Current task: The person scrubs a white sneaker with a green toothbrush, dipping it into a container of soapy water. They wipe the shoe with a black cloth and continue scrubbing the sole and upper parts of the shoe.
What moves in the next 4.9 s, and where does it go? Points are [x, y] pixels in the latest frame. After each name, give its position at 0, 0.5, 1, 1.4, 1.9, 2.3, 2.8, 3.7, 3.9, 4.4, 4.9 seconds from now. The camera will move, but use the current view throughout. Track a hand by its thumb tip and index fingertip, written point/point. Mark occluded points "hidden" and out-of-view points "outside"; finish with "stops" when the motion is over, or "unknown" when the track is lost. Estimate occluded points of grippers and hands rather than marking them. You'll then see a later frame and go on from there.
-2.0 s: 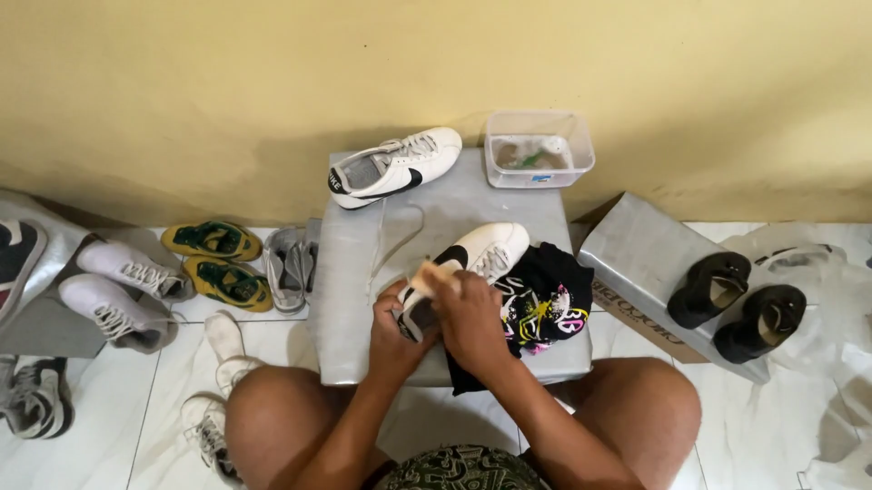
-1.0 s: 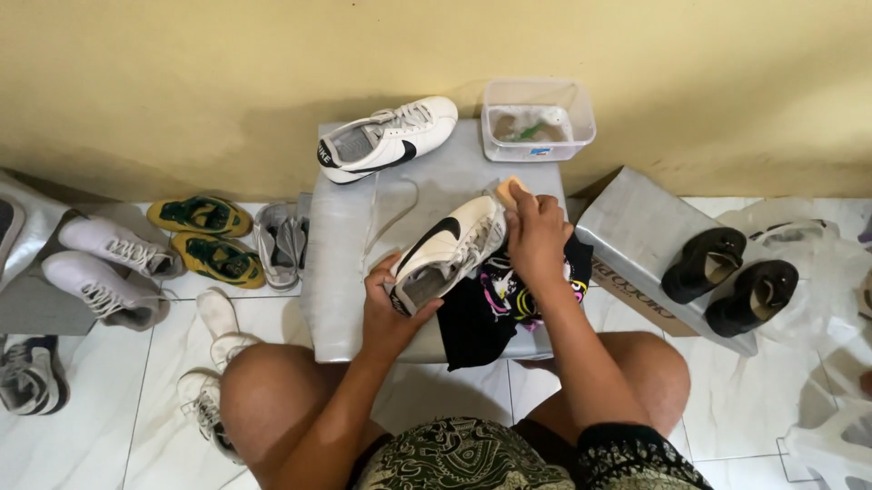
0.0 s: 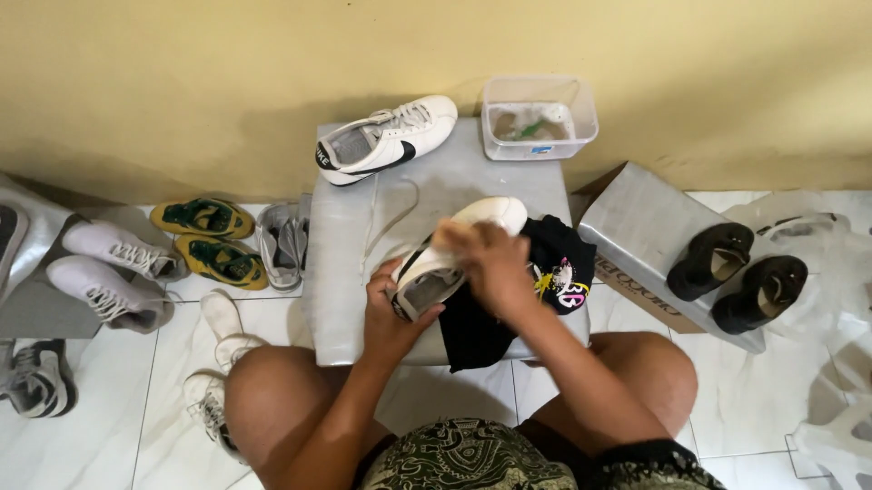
white sneaker with black swoosh: [454, 256] [455, 253] [456, 247] [457, 245] [454, 247] [452, 247] [452, 241] [450, 233] stops
wooden block brush: [454, 237] [549, 122] [522, 176] stops
green toothbrush: [533, 129] [533, 129] [533, 129] [532, 127] [518, 132] [504, 134] [555, 115] [559, 192] [538, 221] [535, 224] [534, 227]
left hand: [443, 305]/[394, 289] [443, 302]/[391, 285] [439, 300]/[392, 262] [437, 298]/[394, 272] [436, 299]/[392, 271] [435, 300]/[390, 273] [434, 293]/[389, 268] [438, 283]/[386, 263] stops
right hand: [462, 260]/[448, 239] [547, 148]/[550, 113] [531, 159]/[534, 149] [553, 119]/[544, 120] [524, 140]/[517, 132] [508, 138]/[502, 134] [573, 110]/[565, 106] [580, 242]/[575, 208] [566, 272]/[557, 245] [546, 253]/[572, 223] [536, 260]/[539, 254]

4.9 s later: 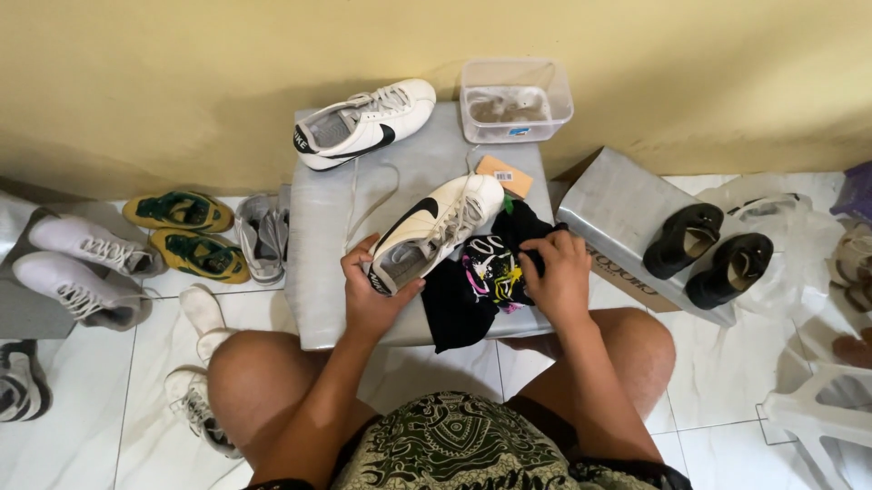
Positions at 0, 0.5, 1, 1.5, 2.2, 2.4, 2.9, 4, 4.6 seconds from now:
green toothbrush: [519, 223] [527, 238] [525, 239] [521, 229] [524, 206] [525, 207] [519, 218] [522, 192] [424, 229]
black cloth with colorful print: [495, 269] [495, 269] [495, 269] [495, 269] [495, 269] [495, 269] [494, 275] [494, 272] [459, 286]
right hand: [522, 257]/[525, 250] [546, 251]/[562, 224] [531, 271]/[544, 266] [548, 250]/[552, 251] [546, 224]/[537, 228] [544, 232]/[540, 225] [531, 250]/[535, 235] [527, 241]/[542, 211] [454, 262]/[435, 239]

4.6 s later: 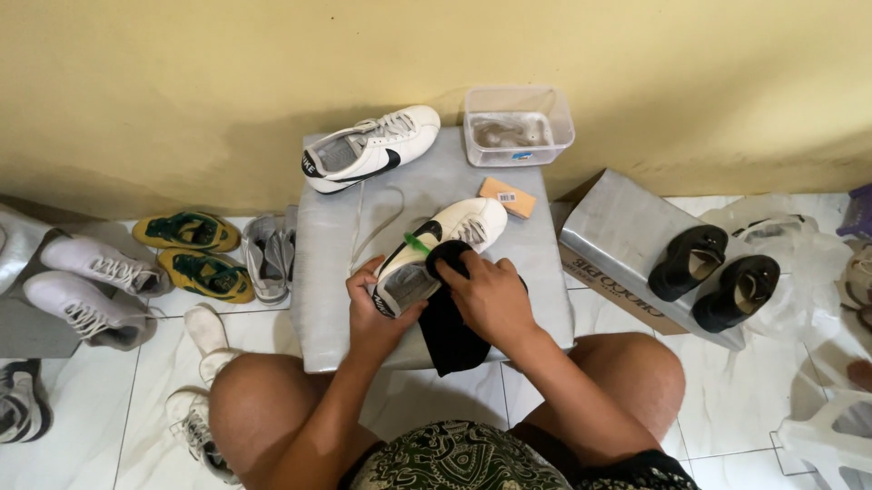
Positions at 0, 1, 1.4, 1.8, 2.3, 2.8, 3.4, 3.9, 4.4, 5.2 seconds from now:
green toothbrush: [426, 252] [447, 231] [430, 245] [480, 213] [416, 258] [413, 248] [471, 223] [499, 210] [522, 223] [466, 219]
black cloth with colorful print: [461, 310] [466, 303] [458, 308] [475, 296] [452, 312] [452, 310] [465, 300] [478, 291] [484, 291] [479, 297]
right hand: [457, 284]/[437, 262] [486, 272]/[463, 251] [461, 284]/[437, 267] [504, 262]/[490, 233] [457, 295]/[436, 275] [453, 287]/[429, 272] [497, 275]/[478, 246] [509, 255]/[511, 231] [524, 255]/[534, 245] [493, 239]/[475, 224]

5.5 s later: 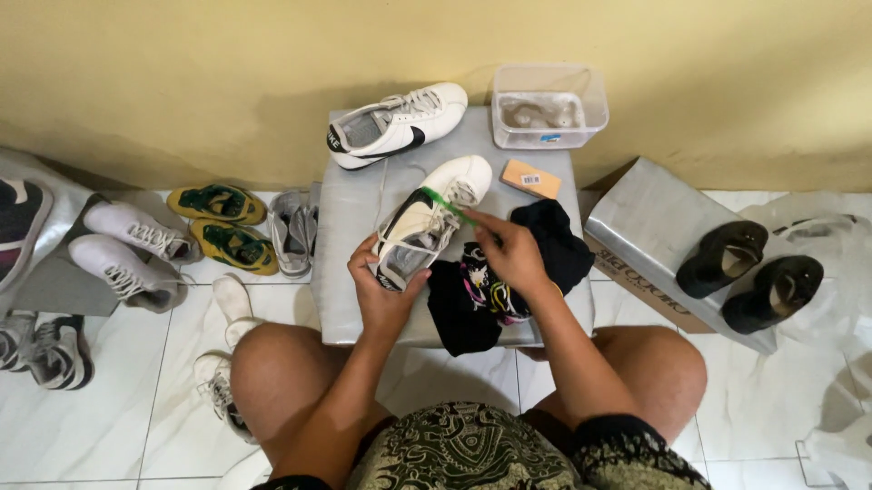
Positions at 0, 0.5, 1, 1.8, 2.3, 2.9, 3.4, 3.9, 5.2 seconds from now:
white sneaker with black swoosh: [431, 222] [431, 222] [438, 223] [436, 216] [435, 208] [432, 203] stops
green toothbrush: [454, 211] [440, 225] [454, 213] [468, 194] [441, 211] [463, 186] [458, 196] [430, 219] [489, 168]
left hand: [429, 272]/[376, 264] [430, 273]/[377, 265] [429, 274]/[387, 264] [417, 268]/[385, 259] [411, 260]/[383, 252] [412, 255]/[382, 245] [420, 256]/[376, 241] [416, 261]/[381, 233] [412, 257]/[373, 231]
right hand: [474, 229]/[461, 212] [464, 237]/[450, 225] [474, 232]/[464, 217] [483, 220]/[474, 209] [465, 231]/[454, 219] [487, 210]/[478, 196] [481, 213]/[472, 200] [460, 232]/[450, 220] [512, 181]/[503, 173]

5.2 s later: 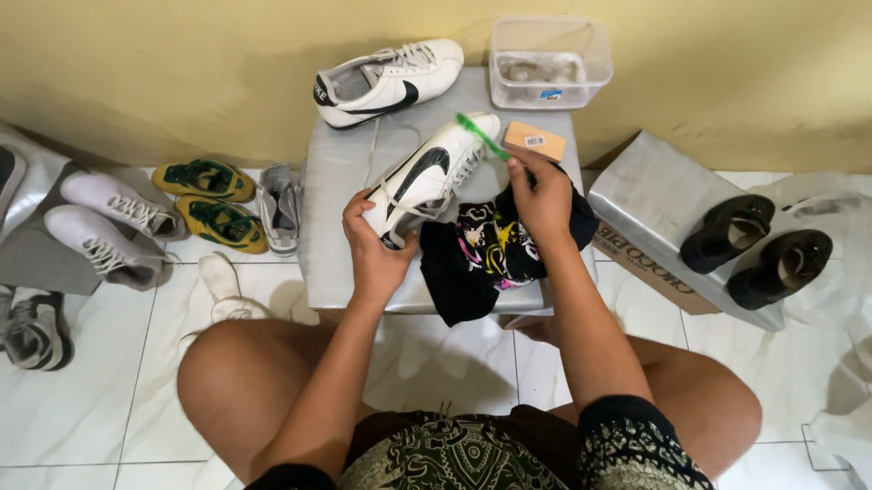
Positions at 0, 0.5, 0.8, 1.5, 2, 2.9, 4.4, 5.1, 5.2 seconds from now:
green toothbrush: [490, 144] [507, 136] [492, 141] [463, 162] [456, 163] [458, 163] [461, 161] [493, 138] [488, 143]
left hand: [412, 236]/[372, 207] [414, 234]/[371, 206] [414, 234]/[370, 205] [413, 233]/[368, 204] [408, 238]/[369, 185] stops
right hand: [514, 158]/[505, 149] [521, 158]/[517, 139] [507, 166]/[500, 149] [490, 182]/[484, 167] [488, 185]/[479, 170] [487, 182]/[480, 171] [495, 169]/[487, 165] [523, 153]/[517, 151] [517, 157]/[512, 149]

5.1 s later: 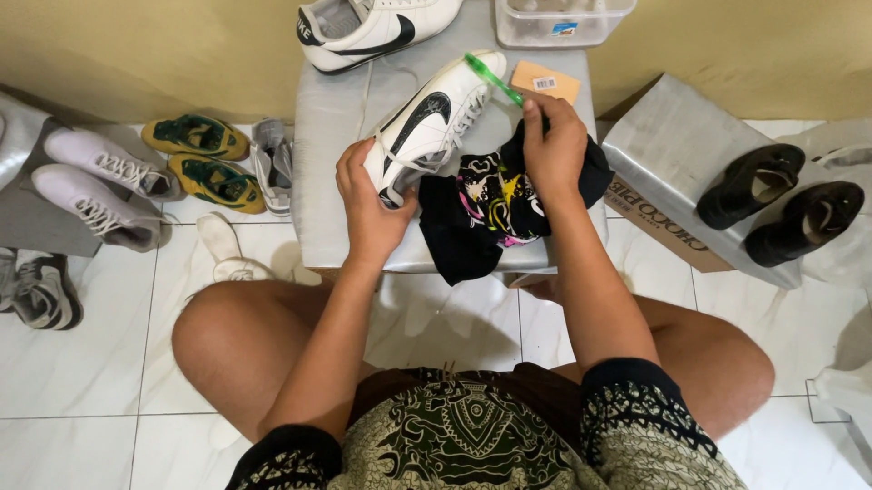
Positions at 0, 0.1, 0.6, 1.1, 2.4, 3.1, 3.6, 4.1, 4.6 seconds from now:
green toothbrush: [499, 84] [493, 89] [499, 80] [489, 88] [500, 88] [461, 120] [470, 113] [468, 117] [475, 108]
right hand: [532, 101]/[526, 99] [525, 105]/[520, 97] [530, 104]/[522, 88] [522, 113]/[510, 96] [519, 110]/[518, 91] [484, 138]/[482, 121] [492, 133]/[490, 116] [493, 131]/[489, 118] [506, 120]/[496, 112]

